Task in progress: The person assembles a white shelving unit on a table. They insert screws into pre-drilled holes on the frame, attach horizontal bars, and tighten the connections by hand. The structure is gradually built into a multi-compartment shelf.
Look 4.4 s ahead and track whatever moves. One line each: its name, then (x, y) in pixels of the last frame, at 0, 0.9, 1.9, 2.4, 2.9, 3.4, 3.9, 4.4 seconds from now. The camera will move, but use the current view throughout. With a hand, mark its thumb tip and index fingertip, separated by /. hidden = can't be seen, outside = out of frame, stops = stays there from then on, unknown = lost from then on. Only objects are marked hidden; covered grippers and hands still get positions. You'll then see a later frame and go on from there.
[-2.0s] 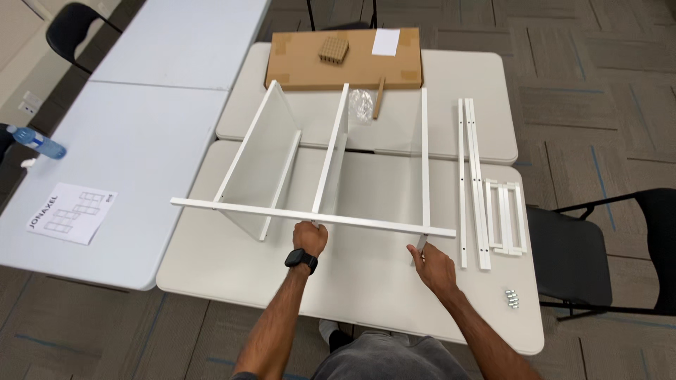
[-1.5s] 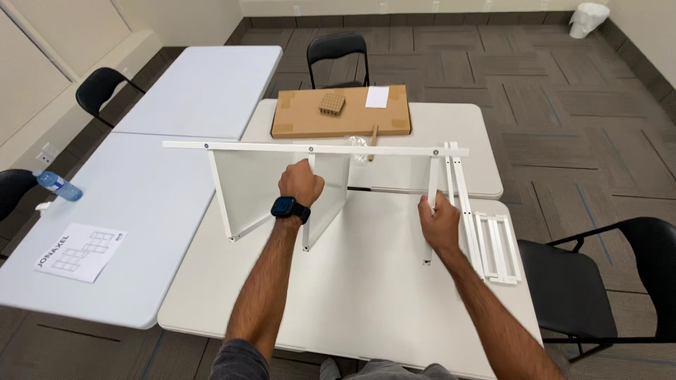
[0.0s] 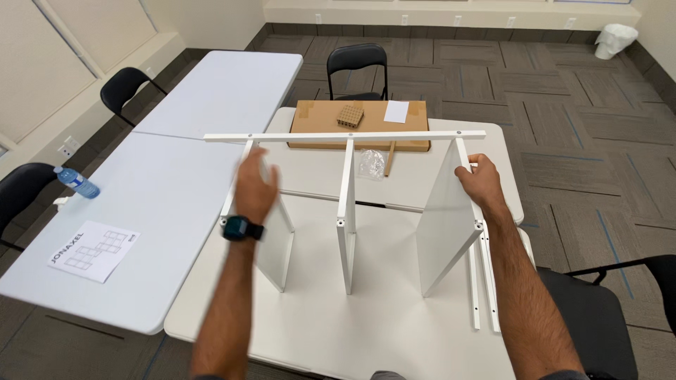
long white bar with holes: (473, 269) (473, 269) (469, 223) (487, 225) (544, 152) (406, 197) (351, 218) (345, 217)
left hand: (269, 165)/(264, 149) (363, 190)/(339, 170) (405, 284)/(415, 281) (437, 283)/(446, 279) (470, 211)/(464, 190) (406, 192)/(404, 182) (334, 213)/(343, 207) (366, 212)/(379, 207)
right hand: (457, 173)/(463, 164) (474, 150)/(468, 155) (475, 309)/(475, 306) (483, 277)/(482, 286) (593, 267)/(579, 246) (573, 258)/(558, 245) (509, 224)/(505, 215) (496, 223)/(495, 214)

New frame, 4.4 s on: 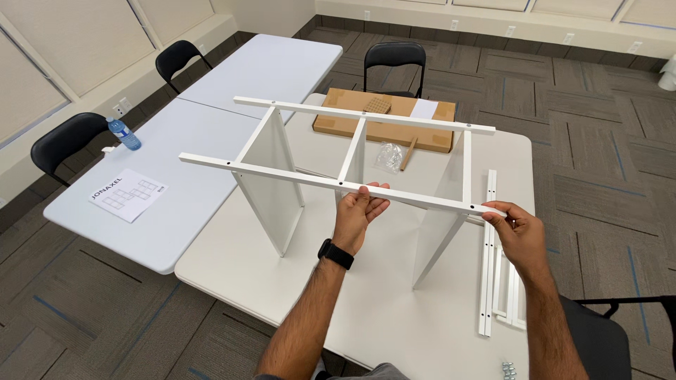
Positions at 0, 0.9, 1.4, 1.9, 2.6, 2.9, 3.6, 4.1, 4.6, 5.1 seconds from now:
left hand: (363, 185)/(378, 184) (358, 185)/(373, 184) (394, 228)/(405, 237) (432, 297)/(437, 300) (424, 308)/(428, 312) (425, 310)/(429, 314) (424, 311)/(428, 314) (424, 310)/(428, 312) (421, 311)/(424, 314) (419, 311)/(422, 313)
right hand: (483, 213)/(484, 204) (484, 212)/(487, 199) (544, 251)/(526, 247) (535, 365)/(537, 365) (504, 361)/(509, 357) (506, 362)/(508, 358) (505, 364)/(504, 360) (505, 359)/(504, 356) (503, 362)/(502, 359) (501, 365)/(501, 366)

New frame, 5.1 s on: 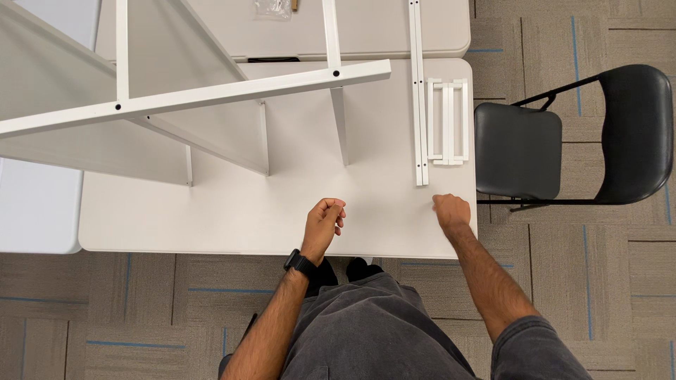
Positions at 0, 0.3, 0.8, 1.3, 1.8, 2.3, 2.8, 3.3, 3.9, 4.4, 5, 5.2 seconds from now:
small silver screw: hidden hidden hidden hidden (433, 190) (392, 190) (368, 197) (354, 185) (334, 177) (321, 161) (315, 149) (307, 151)
small silver screw: hidden hidden hidden hidden (433, 190) (390, 192) (364, 197) (346, 188) (322, 183) (308, 164) (292, 156) (284, 156)
small silver screw: hidden hidden hidden hidden (433, 190) (390, 192) (361, 197) (345, 188) (320, 183) (307, 164) (290, 156) (283, 155)
left hand: (339, 206)/(344, 206) (339, 207)/(344, 207) (338, 209)/(344, 208) (339, 212)/(345, 211) (346, 211)/(351, 211) (392, 204)/(388, 195) (371, 202)/(368, 185) (343, 197)/(346, 183) (311, 194)/(313, 182) (306, 180)/(302, 159) (292, 165)/(292, 144) (288, 166)/(285, 144)
right hand: (438, 209)/(438, 209) (435, 204)/(436, 207) (434, 202)/(431, 202) (435, 202)/(432, 203) (428, 193)/(429, 190) (393, 190)/(395, 182) (368, 203)/(366, 189) (354, 192)/(356, 178) (330, 186)/(337, 168) (326, 166)/(327, 156) (315, 163)/(323, 149) (303, 167)/(316, 143)

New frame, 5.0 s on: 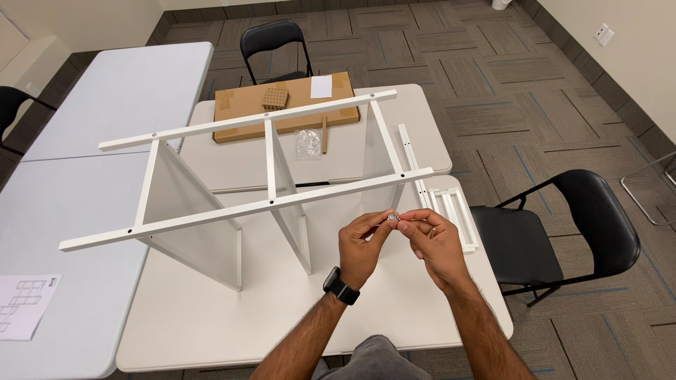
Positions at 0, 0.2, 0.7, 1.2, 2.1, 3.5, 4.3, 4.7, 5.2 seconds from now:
small silver screw: (398, 216) (395, 216) (415, 170) (402, 163) (402, 169) hidden hidden hidden hidden
small silver screw: (392, 216) (386, 217) (297, 161) (282, 155) (285, 160) (284, 165) (278, 156) stops
small silver screw: (391, 216) (385, 217) (296, 161) (281, 155) (284, 160) (282, 165) (277, 156) stops
left hand: (393, 222)/(391, 209) (390, 223)/(386, 210) (301, 167)/(297, 156) (284, 159)/(281, 149) (285, 165)/(284, 154) (280, 169)/(283, 159) (276, 161)/(278, 152) stops
right hand: (400, 225)/(402, 216) (395, 226)/(399, 211) (420, 175)/(417, 169) (402, 163)/(402, 158) (407, 175)/(402, 172) (402, 182)/(404, 177) (387, 179)/(399, 178) stops

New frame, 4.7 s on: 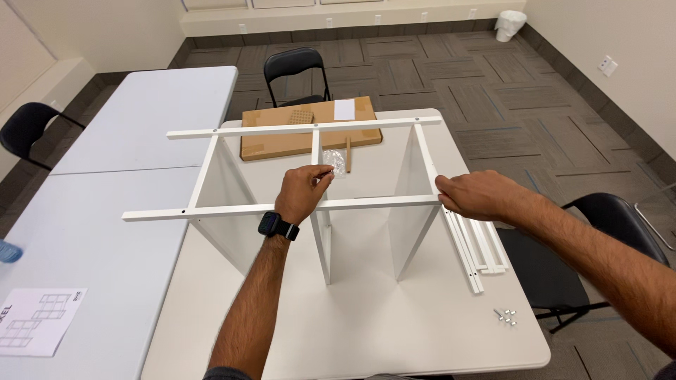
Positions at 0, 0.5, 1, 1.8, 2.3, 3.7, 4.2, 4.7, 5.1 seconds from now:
small silver screw: (332, 171) (333, 172) (332, 170) (305, 172) (311, 196) (308, 203) stops
small silver screw: (331, 171) (332, 172) (331, 170) (299, 169) (293, 172) stops
left hand: (329, 176)/(330, 168) (330, 176)/(332, 169) (329, 174)/(331, 167) (304, 173)/(302, 163) (291, 178)/(293, 170) stops
right hand: (442, 196)/(448, 195) (440, 196)/(448, 198) (432, 195)/(449, 199) (308, 182)/(305, 169) (312, 200)/(313, 194) (312, 203)/(312, 201) (304, 206)/(314, 203) (300, 207)/(303, 204) (301, 209)/(301, 199)

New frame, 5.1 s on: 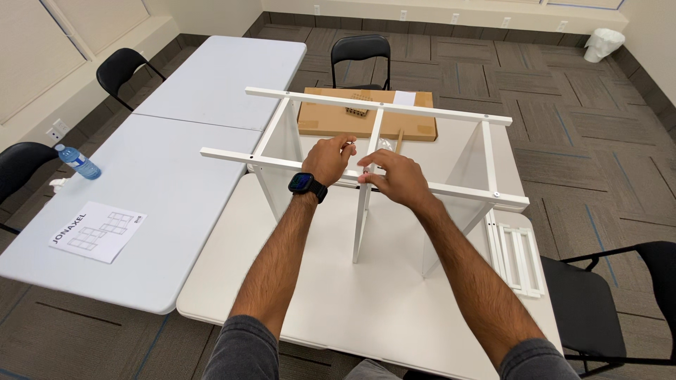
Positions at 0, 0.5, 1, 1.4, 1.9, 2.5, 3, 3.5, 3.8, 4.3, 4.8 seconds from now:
small silver screw: (352, 142) (351, 142) (352, 143) (351, 143) (351, 144) (345, 141) (256, 166) (264, 181) (260, 181) stops
left hand: (350, 148)/(354, 142) (350, 148)/(354, 143) (350, 148)/(355, 143) (350, 148)/(354, 143) (351, 148)/(354, 144) (349, 143)/(349, 140) (255, 161)/(258, 161) (267, 180)/(267, 180) (264, 179)/(262, 181) (266, 181)/(264, 183) (262, 177)/(259, 179)

